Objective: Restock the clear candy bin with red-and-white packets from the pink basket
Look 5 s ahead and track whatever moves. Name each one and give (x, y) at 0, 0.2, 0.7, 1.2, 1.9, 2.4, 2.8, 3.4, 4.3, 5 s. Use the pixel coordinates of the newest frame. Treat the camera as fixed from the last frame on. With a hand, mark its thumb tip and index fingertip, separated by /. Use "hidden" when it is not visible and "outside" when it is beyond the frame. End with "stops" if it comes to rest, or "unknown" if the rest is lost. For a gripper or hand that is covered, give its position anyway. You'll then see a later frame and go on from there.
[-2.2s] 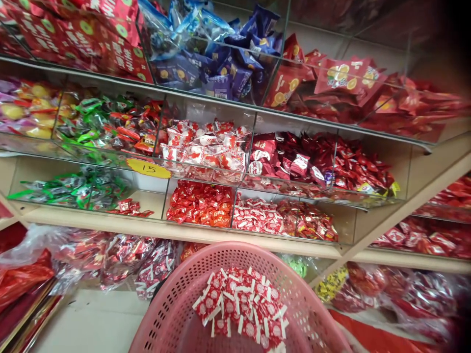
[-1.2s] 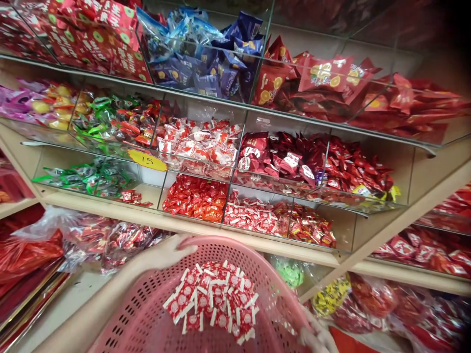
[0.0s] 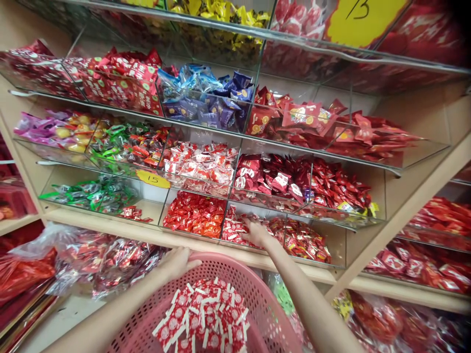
right hand: (244, 235)/(243, 219) (243, 234)/(242, 221) (250, 222)/(247, 218) (256, 233)/(252, 230) (257, 236)/(249, 230) (251, 232)/(249, 230) (250, 224)/(250, 220) (240, 231)/(240, 221) (246, 232)/(250, 227) (241, 232)/(241, 226)

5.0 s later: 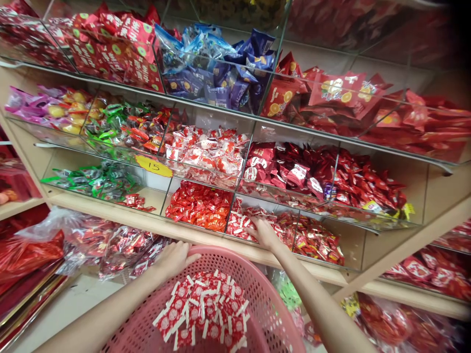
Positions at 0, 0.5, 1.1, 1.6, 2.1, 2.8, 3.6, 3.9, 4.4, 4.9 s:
pink perforated plastic basket: (205, 310) (205, 310) (206, 308) (206, 308) (206, 307) (204, 311) (191, 342) (191, 342) (192, 345) (195, 351)
right hand: (246, 226)/(247, 220) (245, 223)/(248, 219) (246, 221)/(247, 217) (243, 226)/(246, 216) (250, 212)/(249, 216) (249, 229)/(240, 216) (207, 277)/(209, 272) (211, 315)/(213, 303) (216, 313)/(211, 295) (189, 336)/(183, 326)

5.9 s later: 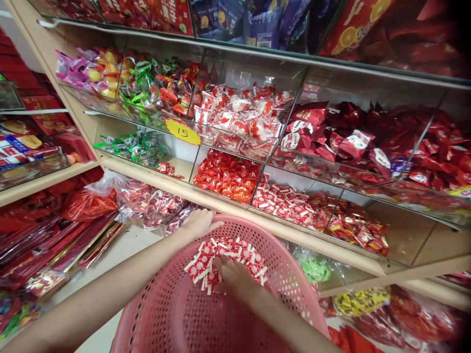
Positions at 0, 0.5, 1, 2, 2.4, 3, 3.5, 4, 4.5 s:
pink perforated plastic basket: (219, 296) (218, 298) (218, 297) (217, 283) (218, 277) (220, 274) stops
handful of red-and-white candy packets: hidden hidden hidden (255, 208) (262, 196) (264, 196) (264, 191) (281, 193) (284, 194)
right hand: (218, 290)/(216, 270) (238, 262)/(238, 254) (223, 270)/(209, 270) (250, 213)/(246, 207) (254, 203)/(262, 201) (258, 200)/(263, 192) (258, 193)/(263, 186) (285, 188)/(287, 190) (288, 188)/(283, 188)

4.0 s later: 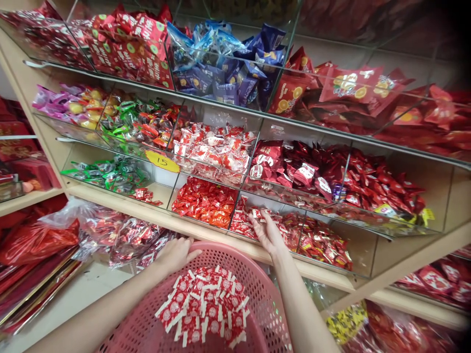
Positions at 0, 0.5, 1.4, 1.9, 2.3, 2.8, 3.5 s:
handful of red-and-white candy packets: (258, 217) (260, 217) (264, 218) (267, 223) (267, 221) (261, 225) hidden
right hand: (260, 212)/(262, 213) (263, 211)/(259, 211) (271, 213)/(265, 213) (273, 219)/(269, 213) (277, 213)/(268, 214) (260, 210)/(260, 216) (243, 235)/(239, 224)

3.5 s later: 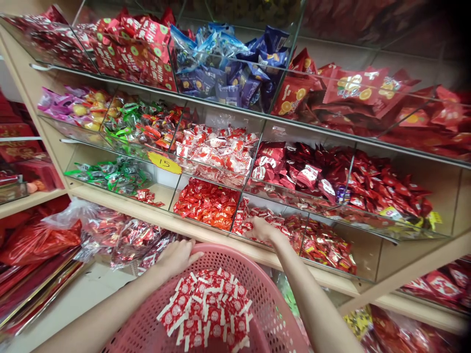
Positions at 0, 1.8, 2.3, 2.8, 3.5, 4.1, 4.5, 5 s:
pink perforated plastic basket: (206, 311) (206, 310) (206, 308) (207, 307) (205, 311) (198, 330) (193, 339) (194, 343)
small bunch of red-and-white candy packets: hidden hidden hidden hidden hidden (266, 215) (220, 279) (213, 283)
right hand: (245, 237)/(241, 226) (243, 219)/(246, 212) (240, 222)/(245, 212) unknown

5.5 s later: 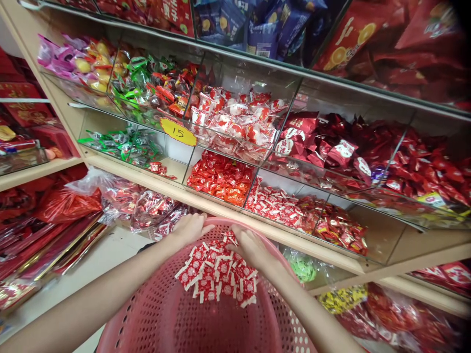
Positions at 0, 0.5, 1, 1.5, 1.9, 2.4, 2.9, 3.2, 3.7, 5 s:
small bunch of red-and-white candy packets: (231, 238) (225, 243) (227, 242) (224, 240) (220, 237) (231, 225) (240, 243) (238, 249) (233, 249) hidden
right hand: (229, 248)/(228, 237) (221, 252)/(221, 240) (222, 251)/(224, 235) (218, 245)/(221, 239) (218, 239)/(217, 238) (229, 227)/(225, 225) (240, 244)/(240, 239) (236, 256)/(237, 248) (233, 257)/(233, 247) (223, 259)/(215, 245)

